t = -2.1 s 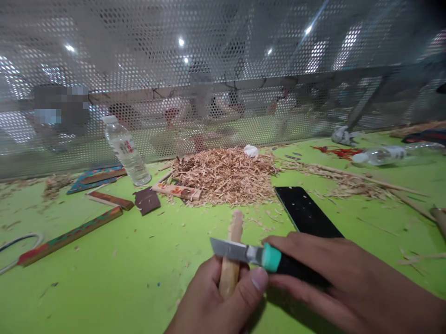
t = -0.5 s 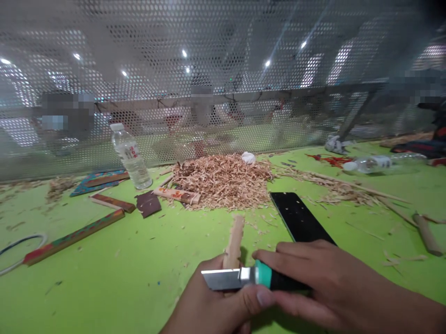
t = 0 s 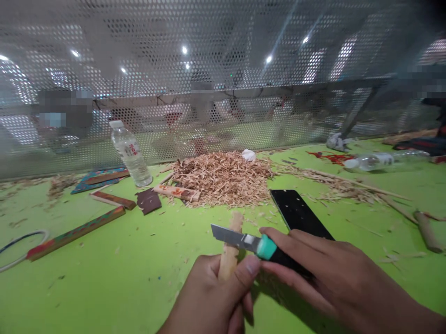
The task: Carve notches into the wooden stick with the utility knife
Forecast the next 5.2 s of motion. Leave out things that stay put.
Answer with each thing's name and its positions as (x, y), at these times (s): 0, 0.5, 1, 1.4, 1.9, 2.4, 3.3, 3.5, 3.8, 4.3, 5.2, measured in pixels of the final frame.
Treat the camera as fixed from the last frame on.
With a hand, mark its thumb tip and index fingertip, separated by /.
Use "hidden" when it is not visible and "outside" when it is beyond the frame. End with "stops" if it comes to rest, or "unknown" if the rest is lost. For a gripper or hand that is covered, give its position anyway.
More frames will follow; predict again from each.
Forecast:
black and teal utility knife: (266, 248) (261, 268) (267, 254) (262, 268) (269, 242) (263, 266) (264, 260) (263, 260) (274, 230) (265, 251) (265, 245)
left hand: (260, 253)/(248, 305) (275, 269)/(260, 297) (265, 262)/(255, 288) (278, 275)/(275, 282) (261, 255)/(252, 286) (276, 271)/(268, 279) (267, 266)/(256, 282) (267, 262)/(254, 283) (259, 248)/(248, 295) (265, 264)/(256, 286) (264, 257)/(256, 286)
right hand: (273, 269)/(257, 243) (270, 285)/(254, 266) (273, 267)/(258, 242) (270, 287)/(254, 264) (274, 265)/(258, 234) (272, 286)/(254, 263) (274, 282)/(258, 267) (274, 280)/(254, 250) (284, 253)/(264, 227) (272, 265)/(257, 248) (270, 261)/(255, 241)

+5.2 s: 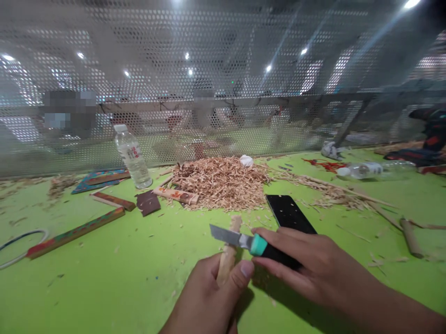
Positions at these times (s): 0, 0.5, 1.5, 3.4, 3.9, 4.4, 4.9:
black and teal utility knife: (259, 246) (258, 252) (259, 255) (255, 233) (254, 257) (255, 272) (263, 237)
left hand: (257, 256)/(250, 285) (252, 247)/(240, 292) (255, 252)/(241, 291) unknown
right hand: (263, 261)/(251, 243) (264, 275)/(250, 245) (267, 277)/(250, 246) (255, 237)/(240, 238) (257, 266)/(247, 273) (266, 284)/(245, 256) (265, 249)/(250, 231)

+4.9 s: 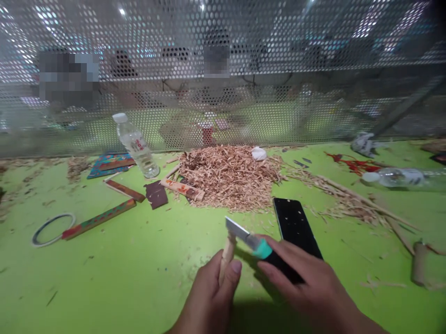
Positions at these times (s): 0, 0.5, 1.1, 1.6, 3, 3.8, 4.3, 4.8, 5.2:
pale wooden stick: (225, 269) (233, 264) (231, 255) (229, 258) (227, 254) (225, 258) (223, 258) (228, 252) (228, 253)
black and teal utility knife: (263, 250) (267, 249) (261, 242) (257, 248) (252, 263) (252, 261) (263, 230) (260, 235) (253, 263)
left hand: (243, 259)/(246, 268) (253, 262)/(253, 258) (248, 254)/(255, 263) (255, 259)/(251, 277) (259, 253)/(252, 274) (257, 260)/(245, 277) (244, 255)/(237, 256) (240, 246)/(246, 241) (261, 267)/(249, 261)
right hand: (263, 262)/(252, 241) (259, 239)/(245, 235) (261, 244)/(249, 226) (257, 254)/(245, 231) (256, 273)/(241, 247) (256, 267)/(241, 244) (268, 239)/(259, 219) (265, 245)/(253, 221) (258, 269)/(243, 248)

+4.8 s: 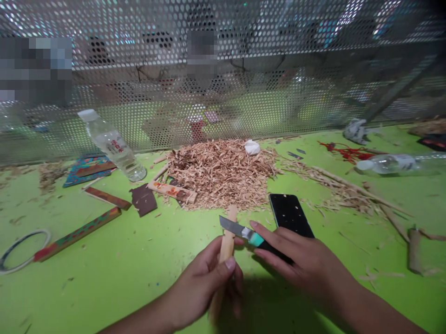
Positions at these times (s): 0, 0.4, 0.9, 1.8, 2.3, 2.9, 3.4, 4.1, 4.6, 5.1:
black and teal utility knife: (256, 239) (251, 270) (250, 258) (258, 243) (250, 268) (251, 262) (251, 261) (249, 264) (251, 269) (253, 255)
left hand: (236, 256)/(242, 245) (259, 280)/(246, 269) (241, 257)/(234, 278) (243, 257)/(235, 279) (250, 264)/(241, 280) (255, 273)/(242, 268) (250, 261)/(245, 264) (248, 261)/(244, 269) (252, 273)/(239, 273) (244, 257)/(238, 275)
right hand: (263, 251)/(249, 224) (256, 276)/(239, 254) (258, 264)/(244, 237) (261, 257)/(250, 230) (256, 275)/(240, 246) (259, 270)/(241, 242) (257, 273)/(241, 244) (255, 273)/(240, 244) (256, 274)/(239, 248) (260, 262)/(247, 235)

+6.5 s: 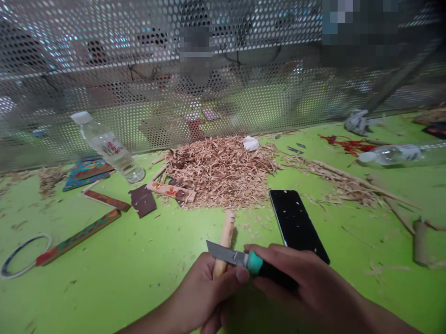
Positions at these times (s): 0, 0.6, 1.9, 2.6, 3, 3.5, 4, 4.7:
black and teal utility knife: (255, 263) (253, 260) (268, 240) (255, 257) (251, 261) (251, 261) (251, 261) (271, 234)
left hand: (249, 266)/(243, 294) (250, 261)/(240, 284) (236, 253)/(227, 294) (248, 266)/(246, 281) (252, 263)/(243, 285) (253, 263)/(246, 281) (254, 265)/(242, 282) (252, 259)/(242, 283)
right hand: (257, 273)/(246, 267) (253, 269)/(242, 247) (262, 243)/(262, 263) (256, 266)/(238, 248) (256, 270)/(239, 243) (255, 271)/(239, 242) (255, 269)/(237, 245) (263, 238)/(254, 230)

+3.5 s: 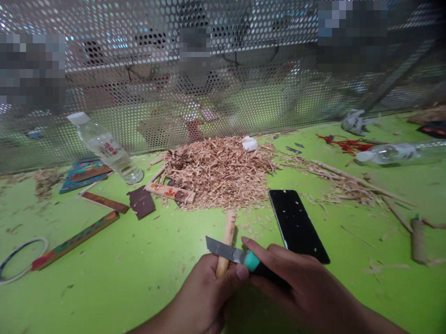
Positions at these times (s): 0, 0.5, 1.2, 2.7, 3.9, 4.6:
pale wooden stick: (222, 265) (223, 265) (222, 265) (231, 273) (228, 274) (214, 263)
black and teal utility knife: (252, 262) (252, 262) (271, 235) (276, 239) (278, 260) (284, 225)
left hand: (253, 264)/(247, 283) (254, 267)/(242, 284) (252, 260)/(242, 284) (259, 269)/(242, 303) (247, 279)/(236, 307) (226, 253)/(228, 284)
right hand: (255, 272)/(239, 243) (255, 270)/(237, 246) (263, 239)/(254, 231) (264, 248)/(258, 232) (275, 247)/(247, 248) (277, 230)/(274, 219)

